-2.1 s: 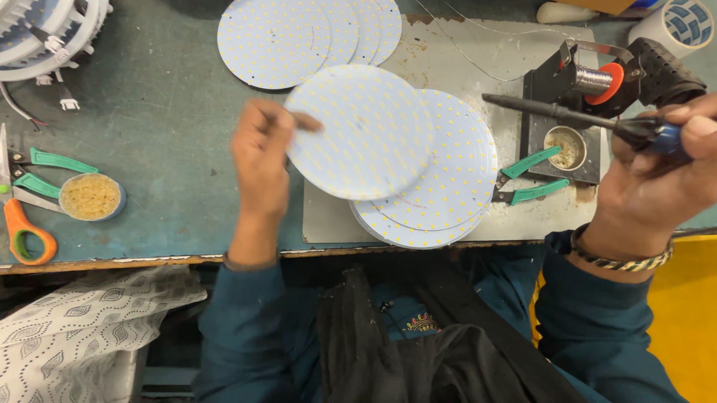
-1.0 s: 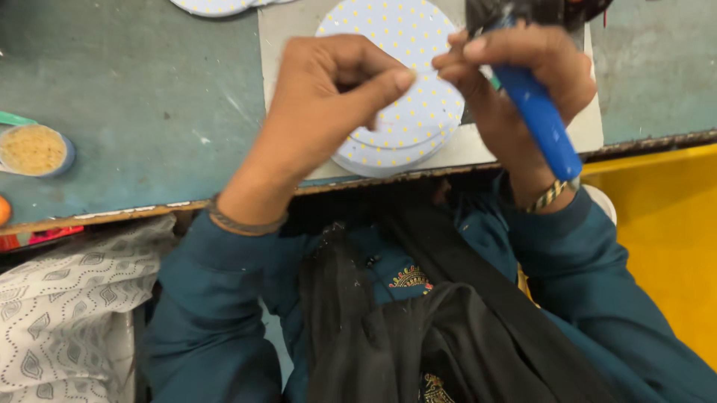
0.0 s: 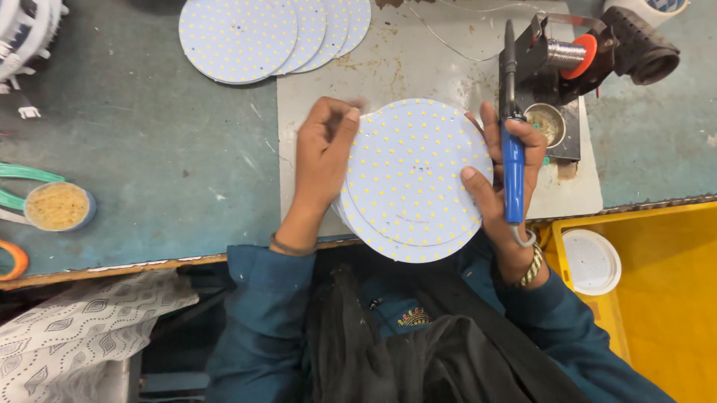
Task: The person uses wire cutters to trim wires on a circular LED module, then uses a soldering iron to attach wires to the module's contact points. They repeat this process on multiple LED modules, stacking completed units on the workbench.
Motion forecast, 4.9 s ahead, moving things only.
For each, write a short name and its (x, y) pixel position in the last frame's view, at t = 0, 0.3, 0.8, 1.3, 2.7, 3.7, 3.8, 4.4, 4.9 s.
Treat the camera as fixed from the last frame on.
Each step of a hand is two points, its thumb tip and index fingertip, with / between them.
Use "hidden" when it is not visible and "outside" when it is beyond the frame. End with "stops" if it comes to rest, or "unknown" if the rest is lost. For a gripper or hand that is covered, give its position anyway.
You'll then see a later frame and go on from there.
blue-handled soldering iron: (512, 121) (540, 137) (576, 174) (526, 166) (538, 172) (594, 153) (595, 153) (608, 151) (613, 150)
piece of solder wire: (380, 199) (370, 200) (349, 220) (353, 218) (380, 209) (362, 112) (350, 103) hidden hidden
left hand: (351, 115)/(350, 118) (366, 194)/(359, 189) (351, 225)/(342, 222) (347, 227)/(335, 223) (374, 214)/(368, 213) (357, 111)/(351, 111) (352, 99)/(348, 105) (370, 102)/(365, 107) (404, 89)/(399, 94)
right hand: (463, 173)/(506, 131) (528, 180)/(554, 139) (619, 169)/(605, 176) (554, 150)/(548, 158) (564, 160)/(563, 162) (641, 150)/(627, 159) (642, 152)/(627, 160) (659, 150)/(640, 164) (666, 151)/(647, 166)

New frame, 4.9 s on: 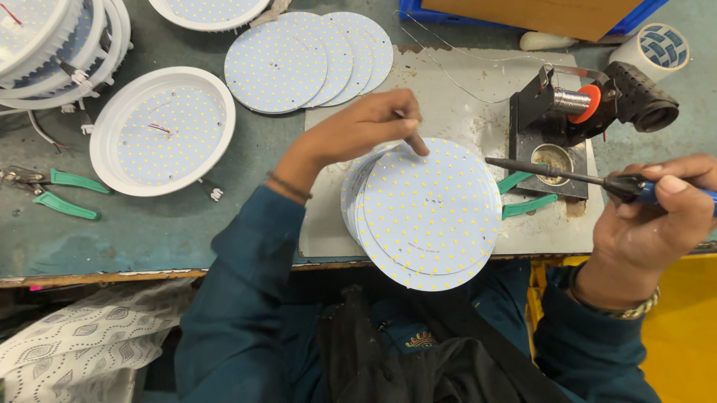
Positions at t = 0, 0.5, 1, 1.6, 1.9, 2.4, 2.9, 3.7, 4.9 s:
blue-handled soldering iron: (622, 187) (645, 190) (603, 196) (553, 206) (549, 210) (539, 213) (538, 213) (564, 208) (522, 215)
piece of solder wire: hidden hidden (274, 102) (393, 246) (395, 242) (397, 236) (396, 236) hidden (370, 275)
round LED board: (432, 204) (374, 158) (294, 95) (284, 124) stops
left hand: (416, 126)/(411, 130) (320, 75)/(320, 75) (262, 82)/(267, 75) (387, 254)/(380, 251) (388, 249)/(380, 247) (391, 242)/(379, 244) (388, 244)/(377, 245) (385, 278)/(379, 268) (361, 276)/(358, 279)
right hand: (675, 191)/(656, 204) (697, 193)/(673, 203) (648, 197)/(631, 205) (590, 200)/(584, 205) (583, 201)/(581, 203) (564, 206)/(578, 190) (564, 207)/(575, 197) (599, 198)/(597, 203) (554, 209)/(569, 194)

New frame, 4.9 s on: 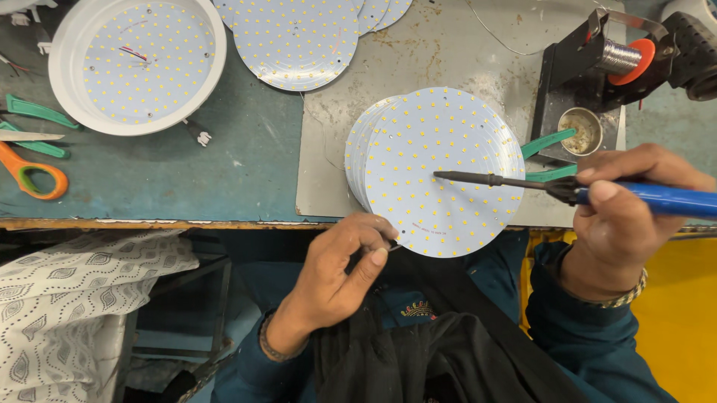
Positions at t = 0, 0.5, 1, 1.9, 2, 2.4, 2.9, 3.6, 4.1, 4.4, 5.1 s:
blue-handled soldering iron: (574, 191) (626, 187) (617, 184) (585, 173) (583, 172) (579, 168) (595, 177) (578, 183) (610, 175) (611, 173) (570, 184)
piece of solder wire: (392, 249) (317, 191) (359, 187) (431, 182) (431, 182) (435, 181) (439, 181) (376, 168) (326, 157) (294, 150) (371, 194)
round LED board: (444, 172) (409, 174) (275, 7) (255, 16) stops
round LED board: hidden (439, 170) (439, 170) (439, 170) (439, 170) (439, 170) (439, 170) (439, 170) (423, 157) (386, 155) (220, 17)
left hand: (382, 249)/(377, 250) (310, 201)/(317, 198) (220, 55)/(228, 60) (422, 194)/(416, 190) (422, 194)/(415, 190) (426, 184)/(419, 177) (431, 190)/(423, 186) (438, 179)/(432, 175) (346, 178)/(346, 174) (287, 151)/(294, 152) (390, 195)/(396, 199)
right hand: (618, 189)/(640, 173) (672, 194)/(649, 197) (675, 191)/(648, 194) (618, 166)/(598, 166) (611, 166)/(595, 162) (600, 160)/(585, 159) (633, 171)/(620, 171) (600, 181)/(590, 176) (666, 185)/(642, 191) (656, 181)/(632, 186) (563, 238)/(568, 196)

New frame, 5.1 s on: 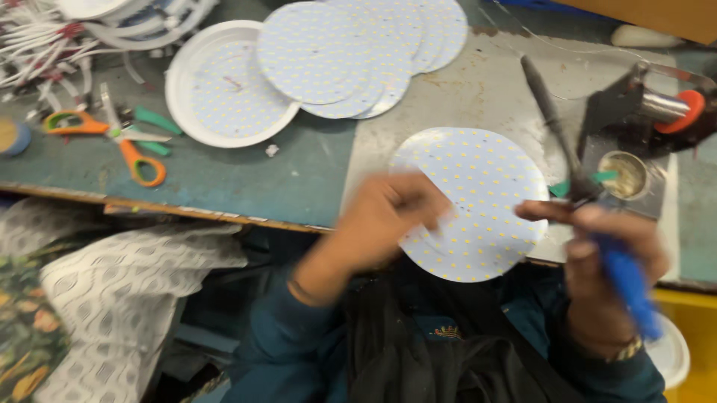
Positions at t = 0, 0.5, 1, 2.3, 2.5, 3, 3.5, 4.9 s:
blue-handled soldering iron: (589, 201) (573, 115) (560, 48) (572, 210) (571, 214) (591, 229) (587, 231) (634, 225)
piece of solder wire: (412, 195) (461, 228) hidden (406, 254) (407, 253) (415, 258) (422, 248) hidden
left hand: (429, 203)/(434, 208) (429, 244)/(434, 240) (400, 264)/(389, 263) (398, 263)/(391, 258) (401, 262)/(395, 256) (406, 268)/(403, 262) (414, 257)/(408, 250) (391, 210)/(383, 204)
right hand: (581, 248)/(589, 213) (441, 223)/(447, 201) (602, 153)/(584, 150) (595, 202)/(596, 204) (603, 209)/(605, 210) (624, 227)/(625, 228) (626, 229)/(624, 227) (691, 226)/(672, 237)

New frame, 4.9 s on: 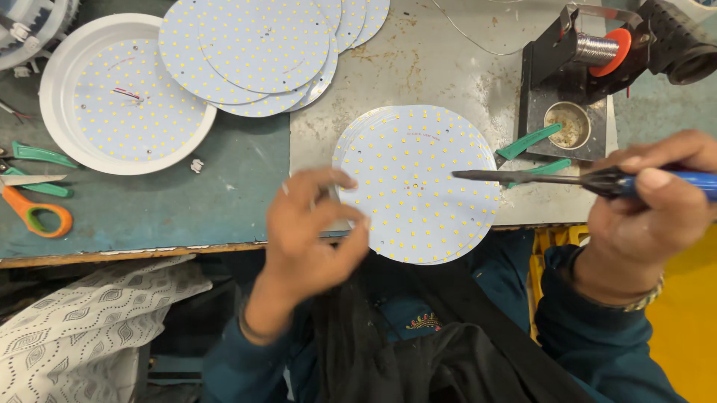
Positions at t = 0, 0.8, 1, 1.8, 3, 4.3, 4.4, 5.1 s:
blue-handled soldering iron: (605, 181) (547, 185) (549, 187) (561, 192) (604, 170) (564, 185) (559, 182) (579, 181)
piece of solder wire: hidden (385, 228) (390, 224) (412, 213) (325, 204) (411, 212) (410, 210) (419, 198)
round LED board: (422, 186) (422, 186) (422, 186) (422, 186) (396, 184) (252, 54) stops
left hand: (357, 219)/(346, 216) (377, 234)/(370, 233) (383, 232)/(377, 230) (405, 217)/(398, 218) (312, 206)/(320, 204) (402, 220)/(395, 218) (404, 218)/(396, 215) (413, 202)/(404, 195)
right hand: (662, 177)/(642, 188) (576, 181)/(566, 178) (588, 182)/(587, 171) (595, 187)/(600, 181) (647, 170)/(628, 179) (604, 180)/(591, 180) (595, 181)/(580, 178) (615, 175)/(614, 176)

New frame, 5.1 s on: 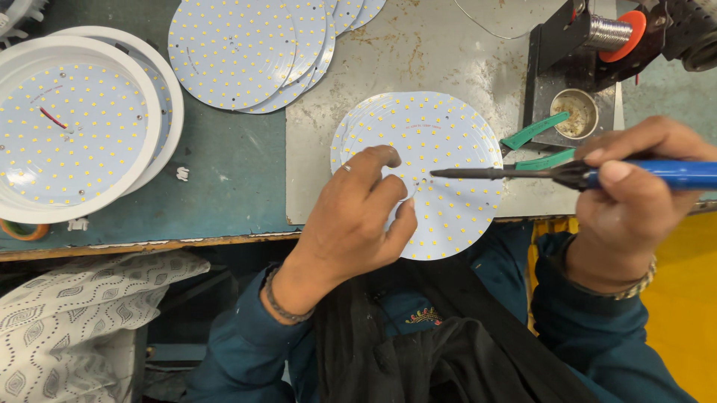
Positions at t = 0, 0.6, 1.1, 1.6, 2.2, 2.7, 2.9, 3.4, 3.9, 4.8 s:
blue-handled soldering iron: (579, 175) (562, 180) (569, 182) (553, 184) (566, 201) (493, 239) (538, 214) (628, 158) (633, 148) (484, 224)
piece of solder wire: (412, 198) (365, 131) (375, 165) (385, 203) (416, 260) (421, 270) (384, 276) (335, 270) (235, 139) (417, 253)
round LED board: (421, 177) (421, 177) (421, 177) (421, 177) (421, 177) (421, 177) (421, 177) (386, 193) outside (252, 53)
left hand: (406, 203)/(397, 196) (414, 210)/(406, 204) (411, 201)/(403, 197) (374, 212)/(367, 209) (402, 263)/(396, 258) (407, 282)/(402, 277) (380, 281)/(376, 278) (325, 269)/(326, 263) (176, 32)/(184, 37) (398, 261)/(394, 256)
right hand: (617, 169)/(616, 168) (598, 172)/(601, 166) (606, 177)/(609, 169) (581, 179)/(575, 173) (587, 227)/(586, 192) (469, 269)/(483, 255) (524, 235)/(532, 226) (600, 182)/(635, 171) (606, 179)/(639, 164) (458, 244)/(479, 240)

